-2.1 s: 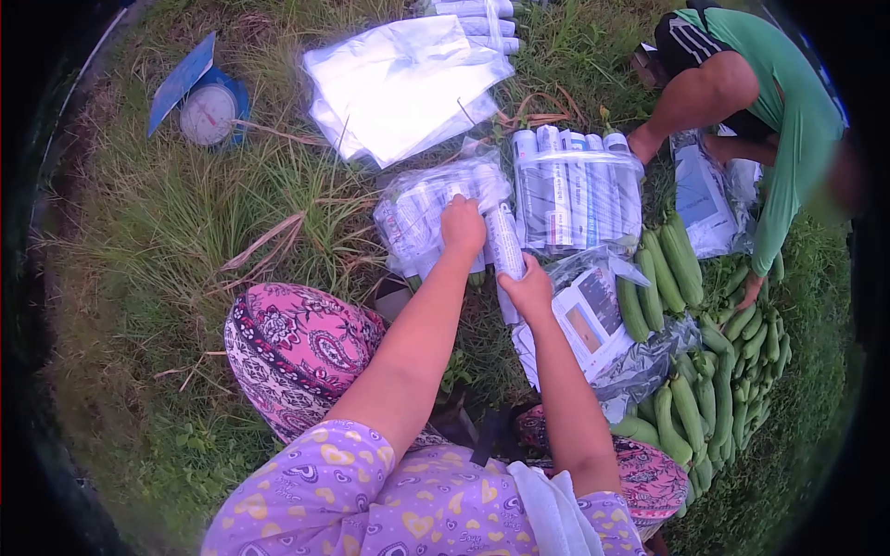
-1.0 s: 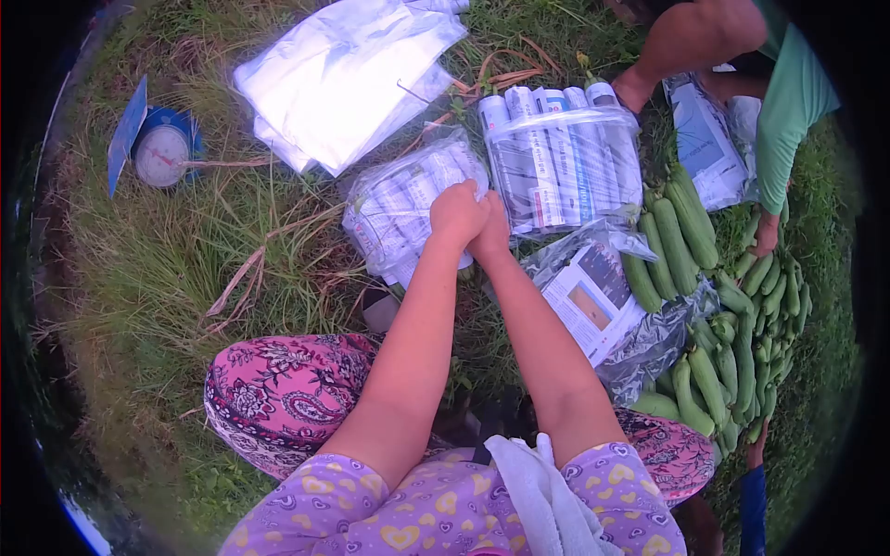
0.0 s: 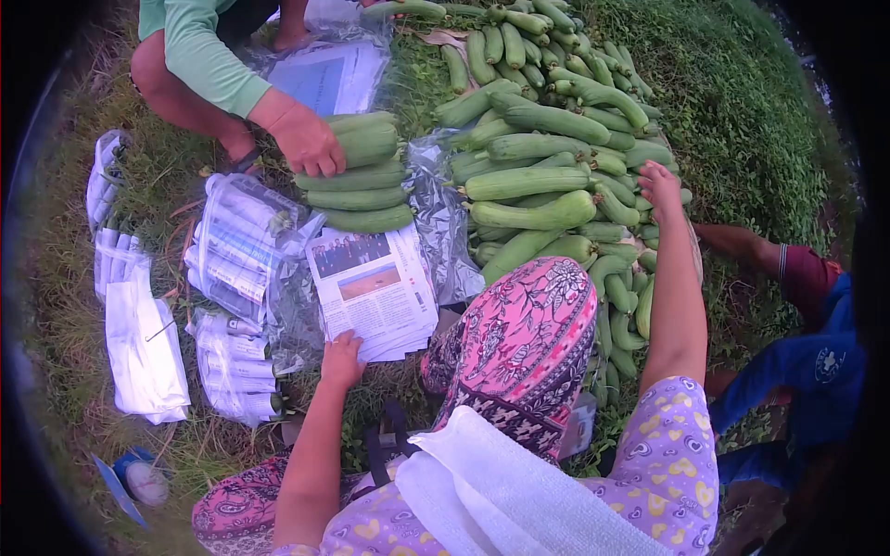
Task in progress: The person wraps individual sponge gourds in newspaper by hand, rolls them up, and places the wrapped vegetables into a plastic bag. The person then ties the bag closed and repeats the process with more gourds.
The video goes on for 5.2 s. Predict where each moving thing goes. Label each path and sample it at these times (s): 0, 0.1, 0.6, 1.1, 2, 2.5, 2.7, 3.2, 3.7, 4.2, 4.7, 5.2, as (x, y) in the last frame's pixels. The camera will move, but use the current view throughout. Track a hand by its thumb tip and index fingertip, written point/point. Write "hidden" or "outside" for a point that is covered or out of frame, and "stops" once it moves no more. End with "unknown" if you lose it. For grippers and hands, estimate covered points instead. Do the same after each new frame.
green sponge gourd: (651, 186) (651, 186) (641, 190) (374, 216) (362, 320) (357, 311) (348, 290) (350, 295) (351, 293) (350, 293) (347, 281) (341, 272)
newspaper sheet with group photo: (369, 289) (369, 289) (369, 289) (369, 289) (369, 289) (369, 289) (369, 289) (361, 281) (361, 280) (360, 280) (355, 270) (348, 263)
left hand: (363, 365)/(359, 342) (360, 367)/(357, 344) (354, 365)/(353, 337) (352, 356)/(348, 324) (346, 344)/(348, 326) stops
right hand: (644, 164)/(644, 160) (623, 191)/(632, 176) (646, 181)/(665, 175) (437, 212)/(423, 182) (382, 339)/(382, 317) (384, 329)/(375, 304) (381, 302)/(365, 277) (392, 315)/(386, 307) (392, 316)/(385, 306) (390, 307)/(387, 303) (379, 280)/(379, 277) (367, 291)/(356, 282)

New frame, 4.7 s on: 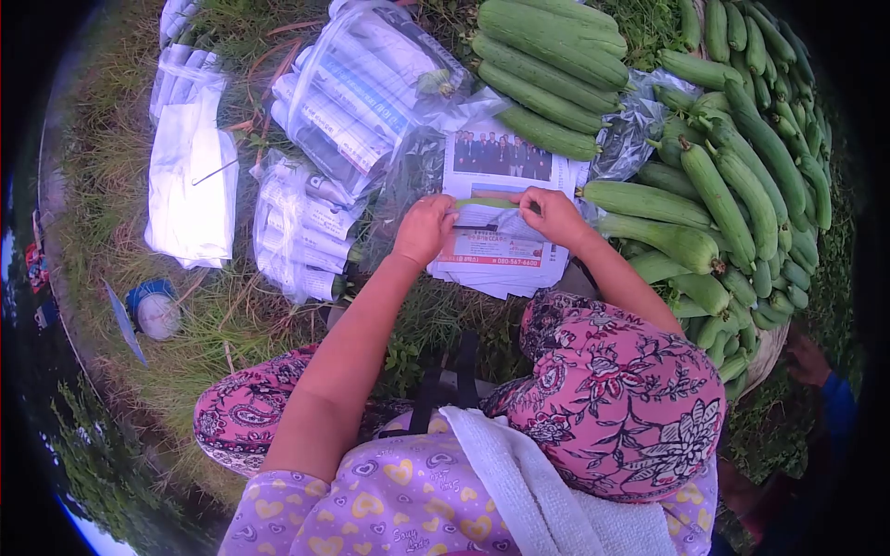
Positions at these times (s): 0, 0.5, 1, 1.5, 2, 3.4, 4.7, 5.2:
clear plastic bag of wrapped gourds: (303, 229) (303, 229) (303, 229) (303, 229) (303, 229) (280, 237) (306, 223) (306, 223)
green sponge gourd: (488, 204) (488, 197) (483, 190) (470, 224) (429, 170) (302, 250) hidden hidden
newspaper sheet with group photo: (501, 183) (498, 178) (489, 176) (475, 204) (456, 137) (325, 237) hidden hidden
green sponge gourd: hidden hidden hidden hidden hidden hidden (790, 243) (779, 224)
left hand: (455, 215)/(451, 206) (462, 187)/(449, 177) (486, 189)/(492, 187) (467, 202)/(461, 188) (392, 122)/(393, 110) (282, 278)/(283, 268) (409, 291)/(424, 258) (467, 295)/(476, 266)
right hand: (524, 219)/(526, 215) (503, 221)/(497, 207) (497, 213)/(503, 185) (474, 234)/(472, 208) (457, 147)/(467, 145) (319, 271)/(307, 236) (802, 281)/(799, 273) (779, 245)/(790, 230)

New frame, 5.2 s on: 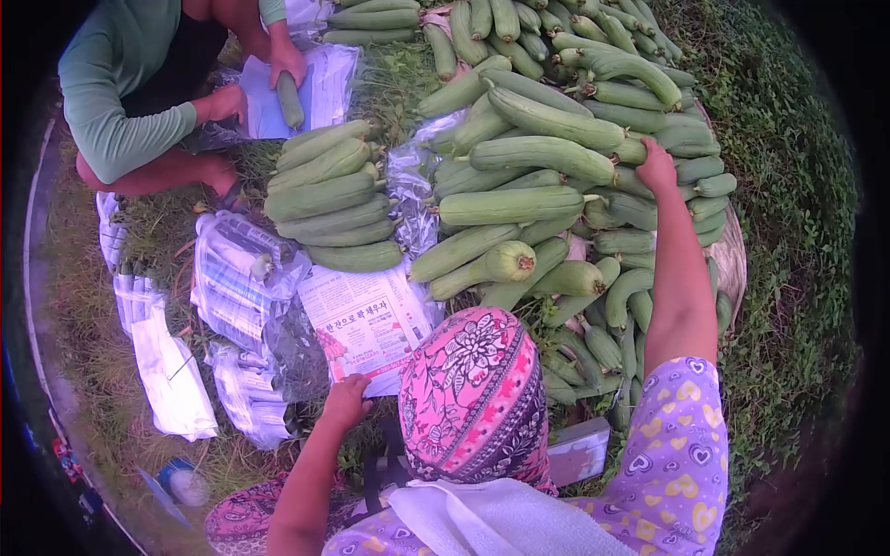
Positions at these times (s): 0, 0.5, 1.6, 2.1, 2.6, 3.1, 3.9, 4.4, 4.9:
green sponge gourd: (623, 149) (647, 168) (405, 289) (353, 336) (357, 334) (355, 334) (355, 334) (351, 335) (343, 339)
newspaper sheet with red advertisement: (364, 322) (364, 322) (364, 322) (364, 322) (364, 322) (364, 322) (352, 317) (348, 315) (343, 311)
left hand: (370, 404)/(367, 380) (358, 396)/(352, 375) (372, 399)/(368, 370) (359, 388)/(355, 369) (357, 385)/(355, 375) (350, 385)/(349, 376) (336, 371)/(334, 370) (335, 371)/(332, 369) (324, 358)/(319, 354)
right hand: (641, 165)/(643, 141) (661, 179)/(662, 181) (448, 283)/(448, 283) (370, 328)/(381, 337) (379, 327)/(380, 314) (395, 367)/(376, 359) (391, 371)/(377, 355) (377, 343)/(364, 321) (363, 342)/(355, 330)

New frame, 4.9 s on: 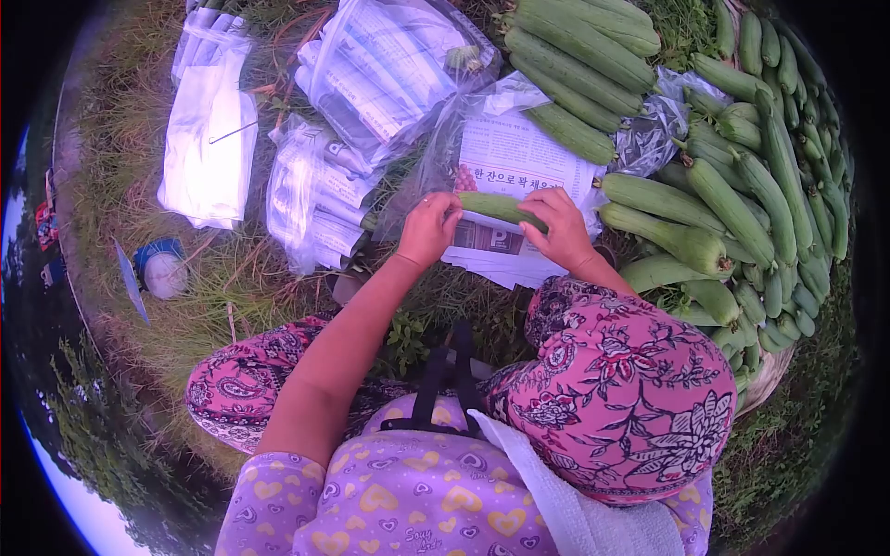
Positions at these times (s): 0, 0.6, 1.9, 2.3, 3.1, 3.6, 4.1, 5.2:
clear plastic bag of wrapped gourds: (316, 196) (316, 196) (316, 196) (308, 202) (305, 186) (321, 183) (332, 180) (301, 213)
green sponge gourd: (498, 207) (488, 191) (172, 190) (323, 193) (312, 185) stops
newspaper sheet with red advertisement: (515, 175) (508, 163) (177, 154) (337, 181) (316, 183) stops
left hand: (457, 213)/(455, 204) (466, 192)/(455, 178) (121, 179)/(143, 151) (281, 214)/(270, 187) (306, 197)/(301, 187) (322, 248)/(301, 235) (317, 246)/(313, 242) (287, 272)/(286, 272)
right hand: (523, 230)/(524, 211) (513, 208)/(509, 195) (180, 246)/(143, 194) (344, 223)/(343, 181) (326, 203)/(311, 180) (333, 152)/(311, 135) (343, 141)/(336, 139) (307, 162)/(303, 159)

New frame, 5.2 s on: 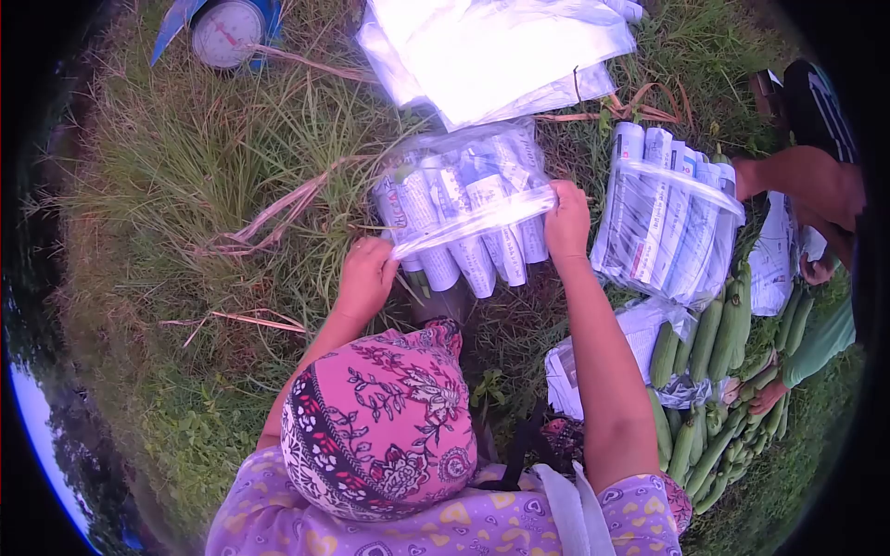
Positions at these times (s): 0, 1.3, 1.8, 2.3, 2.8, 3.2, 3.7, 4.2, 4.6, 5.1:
clear plastic bag of wrapped gourds: (463, 208) (519, 242) stops
green sponge gourd: hidden (663, 499) (663, 499) (669, 489) (671, 498) (701, 509) (623, 359) (614, 366) stops
left hand: (395, 257)/(390, 253) (657, 426)/(688, 395) (601, 405)/(617, 385) (580, 404)/(592, 384) (571, 397)/(590, 389) (565, 392)/(595, 380) (561, 385)/(595, 370) (569, 379)/(579, 372) (586, 382)/(588, 378) (588, 386)/(590, 378)
right hand: (552, 198)/(550, 188) (660, 541)/(658, 537) (665, 517)/(665, 514) (661, 494)/(673, 490) (664, 505)/(671, 510) (713, 523)/(719, 501) (620, 384)/(639, 358) (603, 402)/(612, 393) (587, 410)/(595, 401) (589, 401)/(590, 396)

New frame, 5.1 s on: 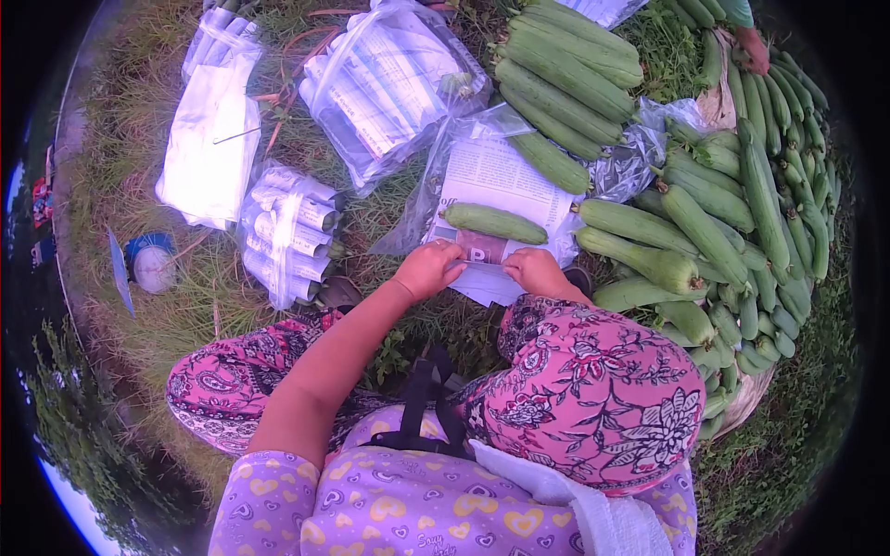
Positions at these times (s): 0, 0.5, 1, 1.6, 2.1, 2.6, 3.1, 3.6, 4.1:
clear plastic bag of wrapped gourds: (288, 234) (288, 234) (288, 234) (288, 234) (288, 234) (288, 234) (288, 234) (288, 234) (266, 233)
green sponge gourd: (495, 222) (495, 222) (494, 219) (498, 200) (486, 187) (490, 173) (240, 85) (208, 169) (368, 188)
newspaper sheet with coffee advertisement: (501, 208) (497, 204) (499, 202) (498, 184) (484, 177) (486, 171) (218, 98) (193, 188) (358, 192)
left hand: (462, 265)/(461, 256) (461, 258)/(463, 251) (471, 249)/(470, 241) (479, 183)/(478, 168) (491, 190)/(503, 190) (478, 166)/(477, 155) (160, 134)/(151, 121) (114, 196)/(129, 166) (302, 202)/(289, 189)
right hand: (507, 273)/(506, 268) (499, 270)/(510, 264) (524, 223)/(529, 212) (496, 223)/(495, 203) (495, 208)/(505, 182) (506, 185)/(507, 154) (203, 123)/(211, 100) (175, 222)/(181, 176) (344, 206)/(354, 182)

